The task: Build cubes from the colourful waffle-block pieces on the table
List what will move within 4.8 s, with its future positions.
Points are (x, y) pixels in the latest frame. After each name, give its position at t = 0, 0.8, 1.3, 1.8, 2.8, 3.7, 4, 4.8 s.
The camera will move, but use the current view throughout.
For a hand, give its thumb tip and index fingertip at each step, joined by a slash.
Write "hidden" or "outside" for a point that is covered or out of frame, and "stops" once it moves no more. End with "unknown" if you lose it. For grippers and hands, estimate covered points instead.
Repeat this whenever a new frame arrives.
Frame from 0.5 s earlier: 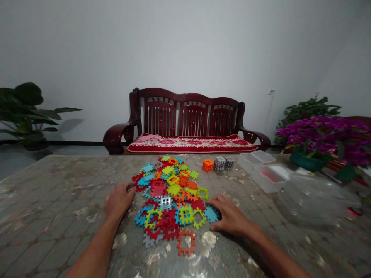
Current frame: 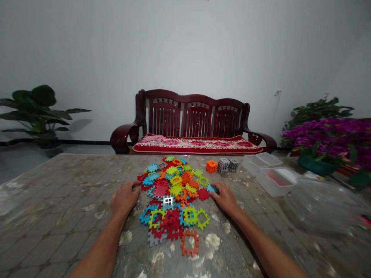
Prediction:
orange waffle piece: hidden hidden hidden hidden (188, 178) (184, 176) (210, 175) (219, 179)
lime green waffle frame piece: (202, 219) (196, 211) (200, 210) (204, 210) stops
orange waffle arch piece: (190, 243) (185, 222) stops
lime green waffle window piece: (190, 215) (189, 207) stops
right hand: (211, 193)/(210, 186) (196, 217)/(189, 204) (192, 198)/(189, 201) (202, 179)/(199, 175) (193, 179)/(188, 174) (190, 180)/(183, 166) (210, 179)/(212, 166) (222, 183)/(219, 176)

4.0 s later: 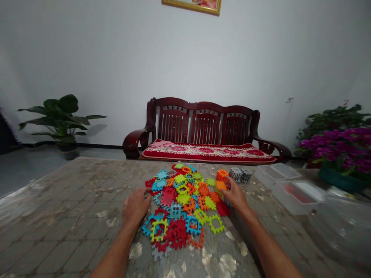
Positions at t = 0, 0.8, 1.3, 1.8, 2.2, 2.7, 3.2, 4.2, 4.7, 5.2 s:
orange waffle piece: (221, 185) (231, 190) (232, 191) (226, 173) (223, 172) stops
orange waffle frame piece: hidden hidden hidden hidden hidden (203, 189) (204, 189) (221, 180) (232, 190) (232, 189)
right hand: (221, 189)/(223, 176) (234, 195)/(230, 186) (235, 195)/(234, 186) (227, 177)/(231, 169) (225, 174)/(229, 166) (220, 187)/(216, 182) (207, 188)/(201, 180) (224, 181)/(221, 177) (239, 194)/(236, 185) (236, 194)/(235, 185)

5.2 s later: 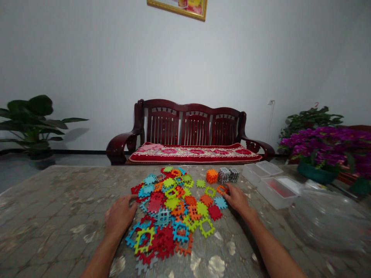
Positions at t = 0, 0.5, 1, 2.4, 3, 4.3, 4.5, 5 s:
orange waffle frame piece: (221, 190) (212, 175) (212, 173) stops
orange waffle window piece: (194, 212) (194, 212) (194, 212) hidden hidden (193, 201) (193, 203) (193, 194)
right hand: (225, 194)/(225, 185) (217, 176)/(219, 168) (216, 175)/(215, 173) (213, 187)/(208, 190) (212, 189)/(208, 191) (194, 214)/(190, 200) (194, 213)/(188, 200) (198, 198)/(193, 198)

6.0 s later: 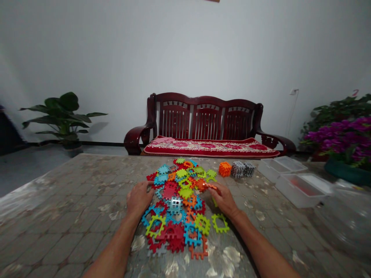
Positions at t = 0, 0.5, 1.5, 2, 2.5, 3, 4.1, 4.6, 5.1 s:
orange waffle window piece: (210, 186) (231, 176) (230, 184) stops
right hand: (208, 188)/(203, 186) (230, 178)/(227, 175) (230, 187)/(233, 179) (232, 187)/(234, 178) (230, 185)/(233, 178) (212, 189)/(208, 184) (192, 187)/(189, 176) (197, 206)/(189, 197) (197, 211)/(183, 214)

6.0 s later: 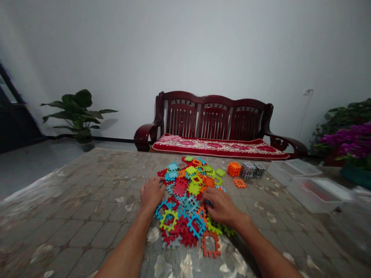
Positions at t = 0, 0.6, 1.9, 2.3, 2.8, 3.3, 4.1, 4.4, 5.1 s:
blue waffle frame piece: (197, 225) (197, 225) (195, 213) (185, 178) (175, 180) (175, 180) (175, 180) (175, 180) hidden
lime green waffle arch piece: (169, 220) (169, 220) (169, 220) (169, 220) (170, 217) (171, 219) (170, 219) (170, 219) (179, 185)
left hand: (163, 184)/(164, 180) (165, 183)/(166, 181) (187, 223)/(191, 209) (185, 185)/(187, 174) (175, 234)/(176, 195) (177, 230)/(178, 208) (175, 234)/(176, 211) (175, 232)/(175, 209) (184, 191)/(185, 178)
right hand: (211, 205)/(203, 206) (225, 186)/(222, 185) (225, 186)/(221, 186) (225, 186)/(221, 186) (225, 186)/(221, 186) (225, 187)/(221, 186) (213, 195)/(215, 186) (216, 192)/(217, 184) (210, 173)/(210, 168)

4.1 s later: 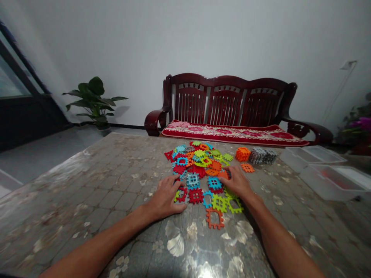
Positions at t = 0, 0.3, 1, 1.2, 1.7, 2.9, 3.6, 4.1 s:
orange waffle arch piece: (215, 219) (215, 219) (215, 219) (215, 219) (215, 219) (215, 219) (215, 215) (218, 209)
lime green waffle arch piece: (179, 195) (178, 194) (186, 166) (181, 168) (169, 175) stops
lime green waffle window piece: (219, 203) (219, 203) (219, 203) (219, 203) (219, 202) (211, 163) (216, 170) (216, 170)
left hand: (183, 207)/(184, 188) (182, 205)/(183, 187) (191, 172)/(191, 160) (196, 166)/(196, 151) (199, 221)/(202, 186) (203, 157)/(205, 154) (214, 232)/(217, 193) (216, 222)/(219, 192)
right hand: (219, 178)/(222, 170) (222, 175)/(223, 167) (217, 157)/(217, 152) (222, 162)/(222, 155) (220, 224)/(213, 181) (214, 160)/(213, 151) (240, 218)/(221, 186) (235, 216)/(219, 190)

